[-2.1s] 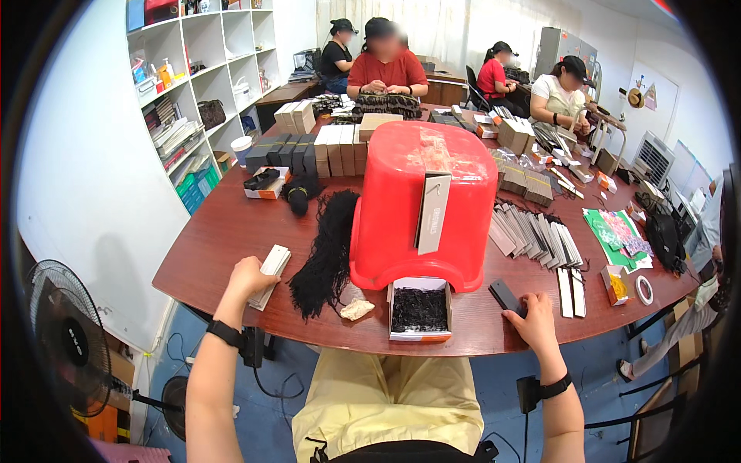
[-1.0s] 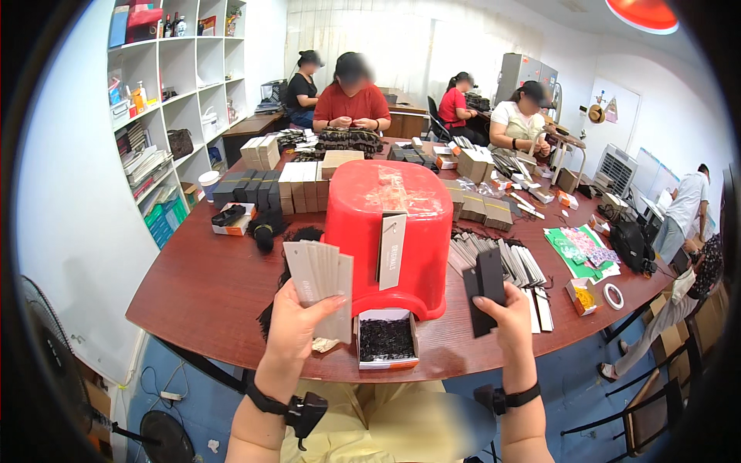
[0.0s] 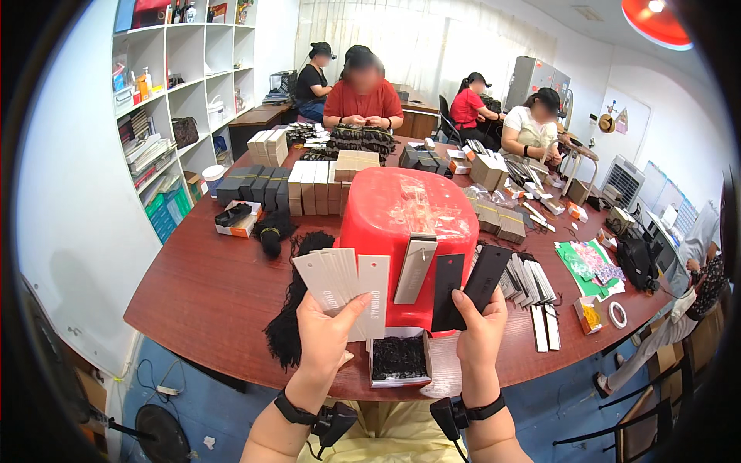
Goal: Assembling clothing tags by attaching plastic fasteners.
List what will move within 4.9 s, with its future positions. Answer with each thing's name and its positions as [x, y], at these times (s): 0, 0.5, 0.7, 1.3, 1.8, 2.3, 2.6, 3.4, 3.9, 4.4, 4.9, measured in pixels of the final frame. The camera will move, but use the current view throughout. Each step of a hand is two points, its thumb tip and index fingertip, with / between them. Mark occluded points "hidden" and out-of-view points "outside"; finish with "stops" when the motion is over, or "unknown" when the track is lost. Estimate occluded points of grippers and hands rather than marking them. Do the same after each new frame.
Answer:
stack of light grey tags: [343, 285] [333, 285] [333, 285] [373, 271] [367, 261] [344, 269] [359, 280] [366, 272] [358, 268] [356, 280] [343, 283]
stack of black tags: [469, 284] [459, 286] [446, 278] [450, 271] [480, 283] [441, 278] [444, 279] [451, 273] [434, 280] stops
left hand: [366, 297]/[349, 273] [357, 292]/[338, 272] [358, 293]/[341, 273] [401, 284]/[386, 265] [398, 277]/[378, 258] [373, 277]/[359, 265] [384, 294]/[359, 265] [398, 287]/[386, 270] [388, 279]/[375, 265] [383, 293]/[370, 273] [374, 291]/[365, 282]
right hand: [457, 292]/[471, 282] [450, 295]/[464, 287] [434, 281]/[449, 279] [433, 275]/[445, 278] [457, 293]/[465, 283] [427, 292]/[435, 281] [432, 288]/[438, 285] [431, 284]/[435, 274] [421, 293]/[429, 277] [423, 287]/[433, 285] [423, 289]/[428, 279]

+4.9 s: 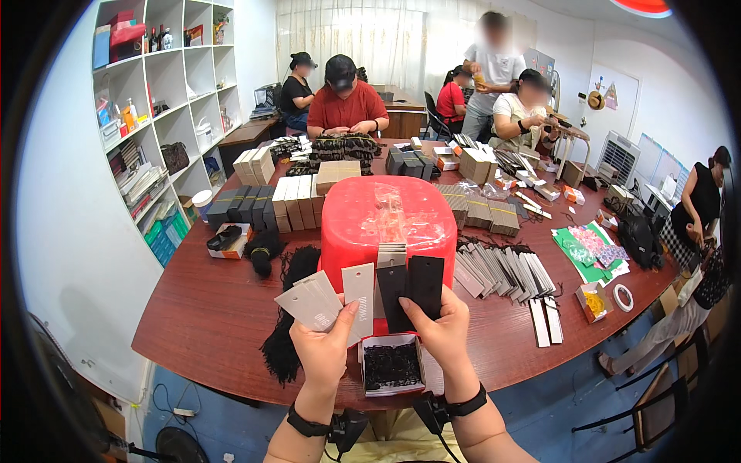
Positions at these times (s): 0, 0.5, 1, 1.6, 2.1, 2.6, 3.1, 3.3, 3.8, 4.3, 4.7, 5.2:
stack of light grey tags: [322, 301] [339, 286] [339, 283] [328, 301] [323, 305] [343, 291] [348, 287] [348, 276] [346, 281] [342, 281] [341, 281] [330, 298]
stack of black tags: [415, 289] [427, 275] [465, 279] [408, 291] [418, 292] [425, 279] [425, 275] [440, 272] [406, 294] [403, 295] [403, 299] [412, 286]
left hand: [353, 305]/[344, 298] [377, 296]/[368, 286] [375, 290]/[365, 282] [355, 305]/[339, 287] [352, 306]/[341, 296] [377, 298]/[371, 288] [382, 298]/[375, 291] [380, 286]/[374, 281] [376, 288]/[371, 282] [371, 288]/[368, 281] [371, 288]/[369, 282] [352, 297]/[339, 279]
right hand: [405, 299]/[410, 288] [408, 287]/[415, 278] [446, 284]/[447, 278] [403, 296]/[407, 290] [410, 298]/[415, 295] [408, 289]/[414, 289] [410, 290]/[414, 288] [420, 286]/[421, 279] [409, 299]/[404, 315] [407, 298]/[412, 294] [408, 302]/[416, 295] [418, 287]/[427, 287]

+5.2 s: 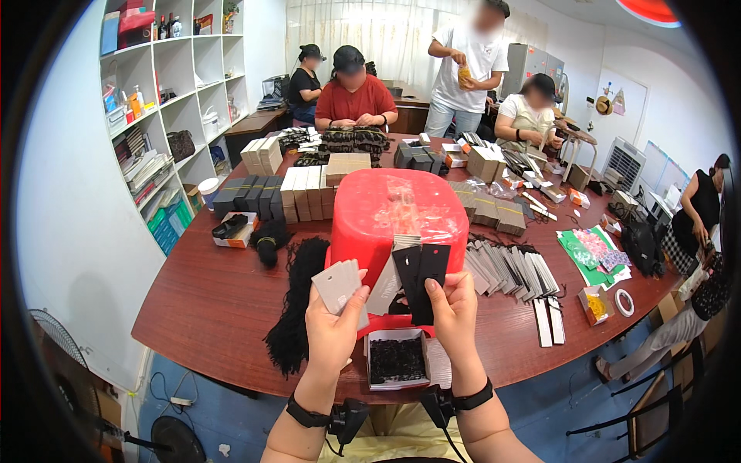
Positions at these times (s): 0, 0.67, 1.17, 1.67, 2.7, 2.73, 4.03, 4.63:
stack of light grey tags: [340, 288] [368, 281] [379, 273] [371, 274] [374, 280] [375, 280] [217, 293] [218, 306]
stack of black tags: [423, 280] [431, 275] [430, 279] [413, 287] [417, 305] [417, 305] [414, 298] [414, 298]
left hand: [363, 288]/[350, 270] [390, 288]/[386, 274] [392, 276]/[383, 262] [383, 276]/[374, 266] [396, 286]/[388, 272] [396, 286]/[389, 272] [226, 297]/[212, 286] [326, 458]/[325, 450]
right hand: [429, 281]/[438, 281] [428, 283]/[439, 281] [434, 282]/[443, 282] [413, 290]/[419, 292] [416, 289]/[421, 293] [416, 288]/[422, 293] [413, 286]/[402, 281] [447, 448]/[443, 444]

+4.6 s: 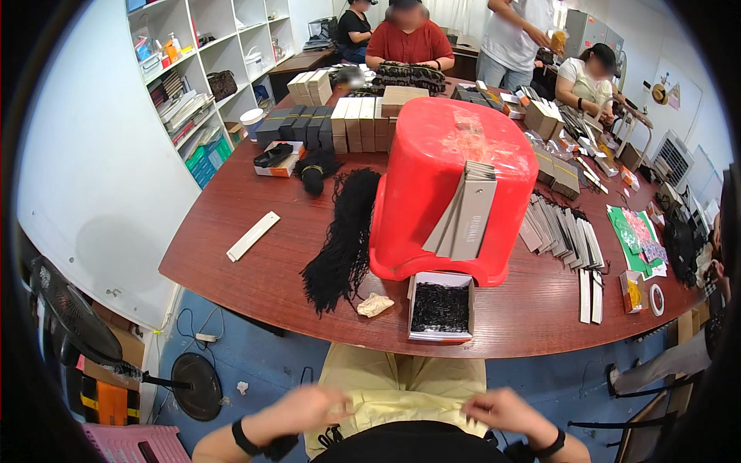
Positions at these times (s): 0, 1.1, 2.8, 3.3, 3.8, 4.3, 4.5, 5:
crumpled cream tissue: [374, 306] [374, 306] [378, 298] [391, 315] hidden hidden hidden hidden
left hand: [346, 409]/[346, 399] [338, 443]/[343, 437] [372, 315]/[372, 302] [387, 328]/[380, 324] [308, 451]/[297, 447] [325, 428]/[329, 423] [319, 423]/[322, 422] [328, 449]/[326, 444]
right hand: [470, 414]/[467, 408] [466, 457]/[461, 446] [461, 417]/[466, 413] [451, 418]/[454, 417] [448, 422]/[450, 420] [443, 424]/[445, 423] stops

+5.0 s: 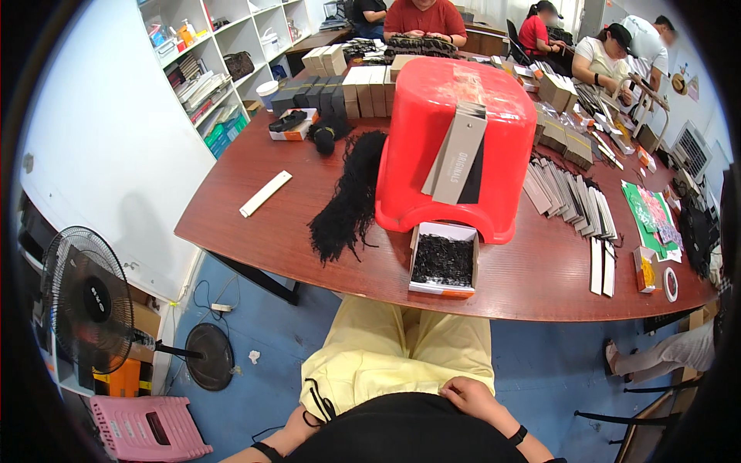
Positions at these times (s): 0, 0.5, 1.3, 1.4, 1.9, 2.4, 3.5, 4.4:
black string: hidden hidden [390, 299] [396, 292] [402, 288] [412, 271] [446, 261] hidden
left hand: [327, 415]/[326, 410] [293, 284]/[300, 274] [406, 346]/[402, 343] [408, 340]/[408, 333] [418, 311]/[424, 308] [422, 266]/[424, 264] [438, 264]/[440, 260] [456, 320]/[464, 316]
right hand: [443, 392]/[446, 390] [458, 361]/[461, 358] [434, 368]/[434, 360] [434, 357]/[431, 344] [440, 301]/[440, 292] [450, 263]/[448, 257] [460, 256]/[455, 254] [460, 266]/[426, 297]

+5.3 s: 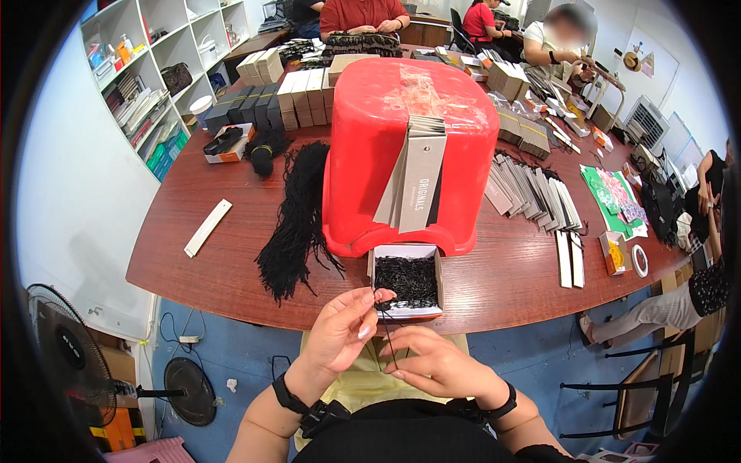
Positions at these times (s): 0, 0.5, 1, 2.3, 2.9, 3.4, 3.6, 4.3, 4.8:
black string: [388, 336] [427, 330] [420, 324] [419, 335] [420, 336] [418, 339] [415, 341] [423, 312] [420, 314]
small black plastic fastener: [380, 300] [434, 311] [425, 316] [422, 321] [422, 318] [423, 322] [417, 316] [431, 307] [426, 309]
left hand: [367, 296]/[382, 295] [409, 338]/[422, 338] [404, 323]/[416, 319] [418, 335]/[423, 318] [414, 327]/[419, 321] [415, 330]/[420, 324] [415, 328]/[419, 325] [412, 316]/[413, 310] [414, 318]/[415, 316]
right hand: [398, 376]/[393, 368] [447, 315]/[438, 300] [437, 329]/[434, 315] [432, 320]/[430, 319] [430, 315]/[420, 319] [427, 311]/[421, 313] [424, 314]/[418, 315] [429, 318]/[431, 292] [435, 319]/[429, 312]

